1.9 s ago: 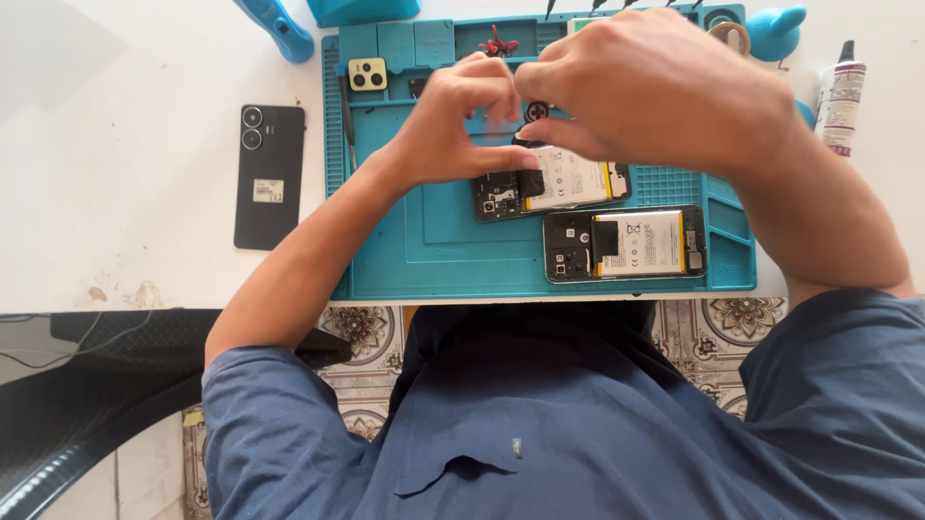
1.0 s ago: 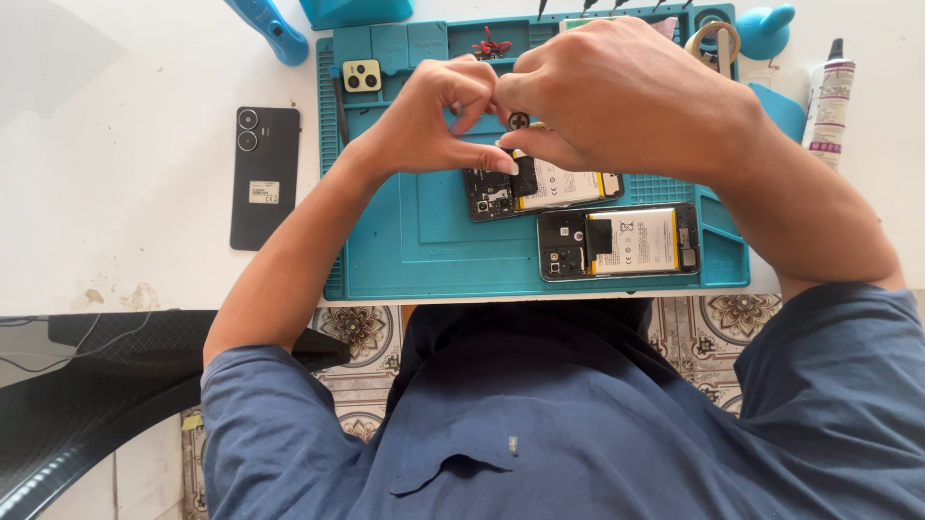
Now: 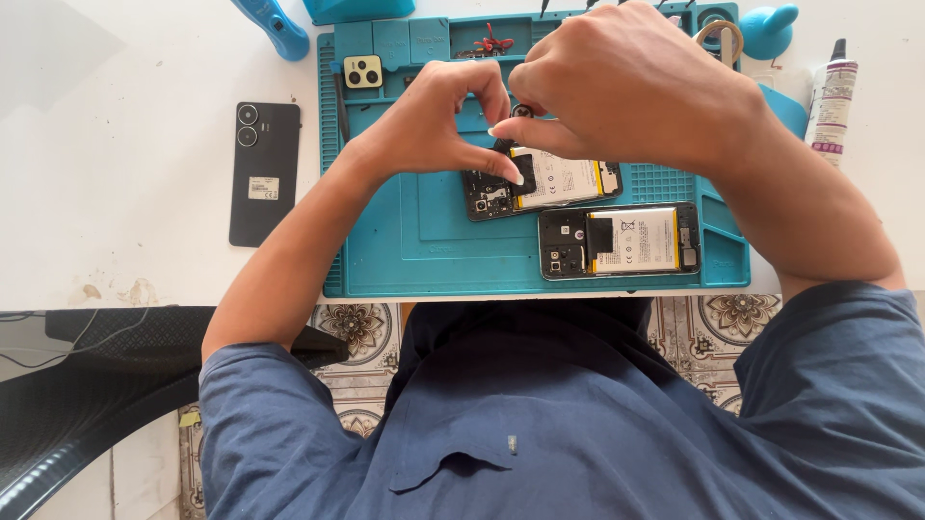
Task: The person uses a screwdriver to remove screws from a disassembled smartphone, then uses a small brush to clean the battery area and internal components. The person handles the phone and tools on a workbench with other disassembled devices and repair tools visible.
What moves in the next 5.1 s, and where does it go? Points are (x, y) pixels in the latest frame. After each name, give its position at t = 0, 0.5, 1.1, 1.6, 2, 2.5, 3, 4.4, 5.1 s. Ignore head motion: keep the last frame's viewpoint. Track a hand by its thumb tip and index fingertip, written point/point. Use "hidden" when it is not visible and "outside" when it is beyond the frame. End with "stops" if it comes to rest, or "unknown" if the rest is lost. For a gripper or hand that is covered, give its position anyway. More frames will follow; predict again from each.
black precision screwdriver: (520, 116) (524, 115) (523, 109) (518, 105) (508, 108) (513, 114) (517, 113) (521, 65) (512, 105)
left hand: (513, 176)/(487, 123) (514, 162)/(514, 137) (519, 158)/(512, 131) (516, 156)/(501, 124) (514, 160)/(494, 133) (511, 157)/(469, 118) (481, 210)/(472, 131) (503, 107)/(493, 101) (495, 85)/(483, 89)
right hand: (523, 137)/(553, 115) (515, 139)/(557, 105) (526, 122)/(557, 96) (517, 129)/(545, 95) (507, 132)/(524, 103) (494, 137)/(543, 110) (503, 126)/(553, 106) (520, 32)/(567, 26) (508, 83)/(556, 70)

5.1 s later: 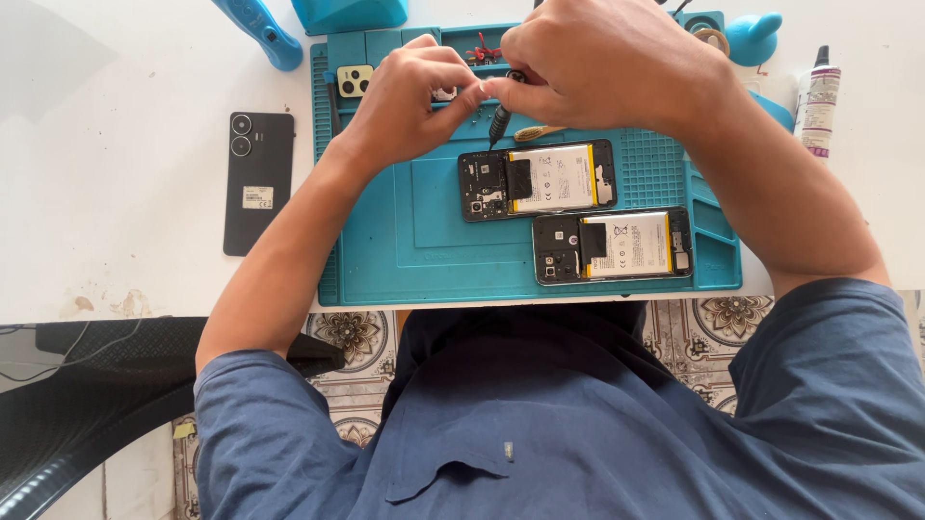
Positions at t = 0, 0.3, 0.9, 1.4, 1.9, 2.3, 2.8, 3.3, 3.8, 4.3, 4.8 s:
black precision screwdriver: (503, 113) (501, 112) (495, 116) (496, 120) (491, 111) (494, 112) (491, 114) (485, 123) (492, 127) (491, 135) (485, 142)
left hand: (486, 93)/(474, 97) (490, 126)/(486, 110) (497, 176)/(471, 129) (497, 169)/(492, 143) (501, 170)/(499, 129) (504, 160)/(507, 137) (501, 162)/(506, 136) (503, 161)/(464, 122) (491, 137)/(491, 122) (484, 169)/(462, 129) (475, 179)/(461, 125)
right hand: (498, 91)/(546, 78) (496, 94)/(538, 77) (471, 129)/(512, 110) (476, 143)/(510, 115) (474, 127)/(516, 101) (515, 114)/(487, 80) (525, 117)/(493, 92) (534, 114)/(505, 99) (507, 121)/(502, 103) (515, 117)/(498, 108) (504, 130)/(504, 114)

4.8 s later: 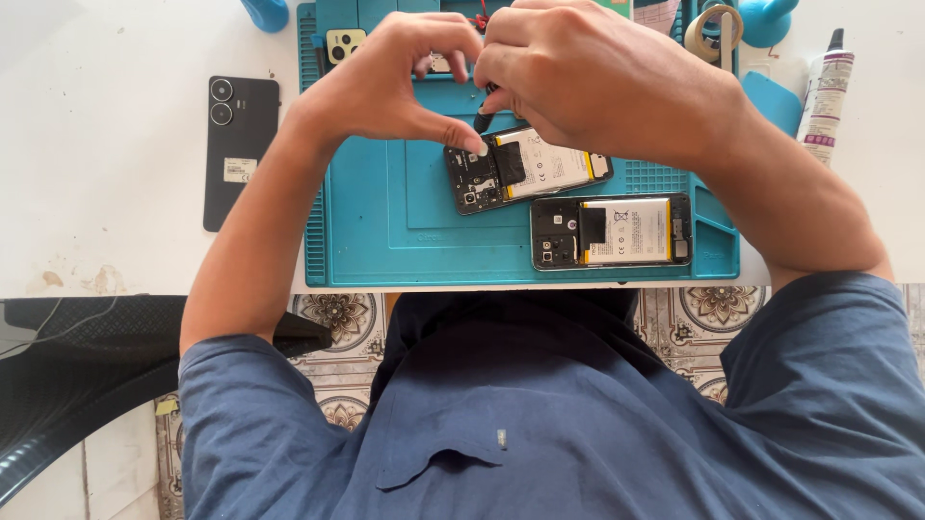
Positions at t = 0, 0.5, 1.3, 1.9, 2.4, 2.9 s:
left hand: (471, 155)/(458, 97) (480, 159)/(479, 120) (471, 195)/(489, 107) (477, 157)/(464, 119) (468, 164)/(452, 133) (470, 158)/(458, 129)
right hand: (504, 103)/(505, 86) (502, 119)/(503, 99) (494, 143)/(495, 116) (486, 87)/(496, 57) (478, 100)/(481, 76) (472, 98)/(479, 73)

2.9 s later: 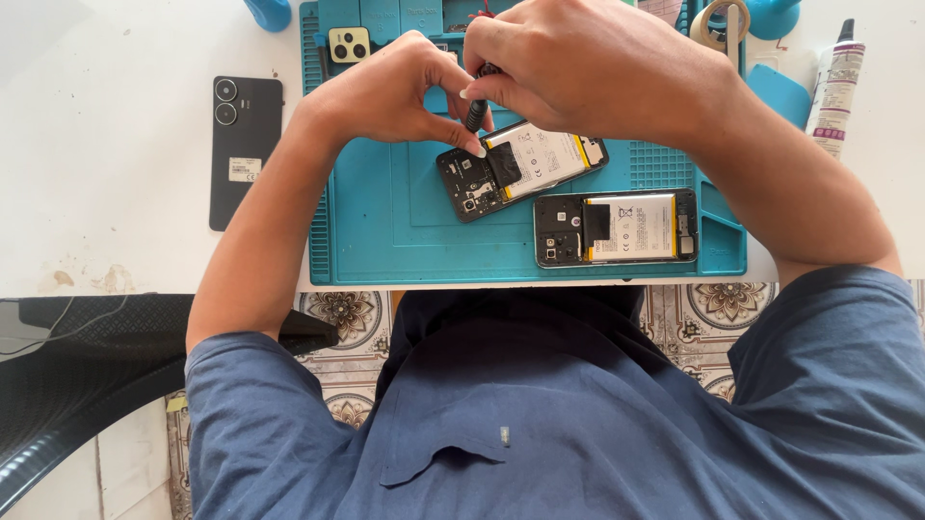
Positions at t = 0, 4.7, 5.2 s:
black precision screwdriver: (477, 108) hidden (777, 18)
left hand: (474, 155)/(463, 127) (491, 237)/(471, 156) (478, 213)/(499, 124)

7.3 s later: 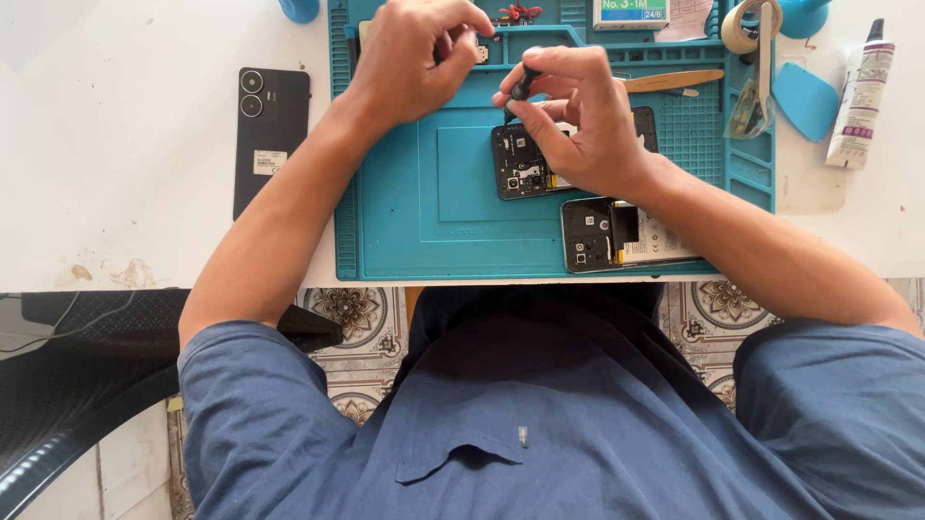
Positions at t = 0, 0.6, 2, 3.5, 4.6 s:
black precision screwdriver: (520, 90) (503, 100) (508, 100) (513, 91) (544, 90)
left hand: (465, 31)/(480, 27) (479, 50)/(488, 38) (471, 35)/(481, 31) (514, 148)/(492, 99) (497, 124)/(510, 100)
right hand: (516, 107)/(532, 59) (502, 125)/(509, 82) (485, 114)/(515, 81) (503, 111)/(516, 77) (504, 117)/(528, 52)

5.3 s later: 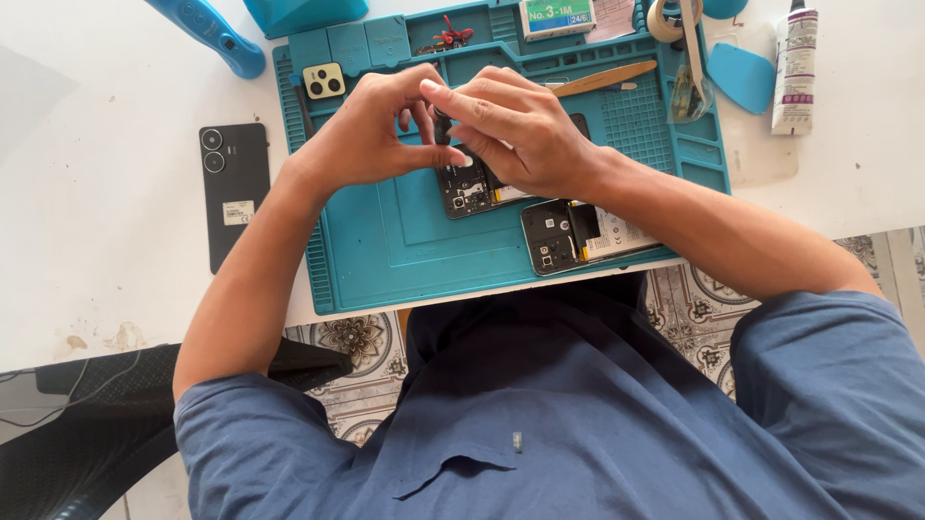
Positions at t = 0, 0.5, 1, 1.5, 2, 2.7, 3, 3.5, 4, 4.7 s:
black precision screwdriver: (442, 126) (427, 103) (410, 106) (422, 109) (435, 114) (434, 117) (419, 115) (432, 118) stops
left hand: (460, 163)/(442, 123) (455, 152)/(440, 130) (457, 137)/(434, 126) (456, 144)/(434, 129) (457, 164)/(444, 144) (439, 162)/(428, 134) (430, 142)/(426, 119) (405, 109)/(393, 97) (399, 103)/(385, 92) (415, 109)/(380, 94)
right hand: (446, 139)/(426, 86) (453, 127)/(442, 77) (443, 147)/(420, 96) (433, 151)/(416, 110) (434, 137)/(437, 112) (427, 140)/(434, 103) (411, 122)/(410, 84) (436, 128)/(414, 107) (427, 140)/(411, 105) (448, 145)/(405, 100)

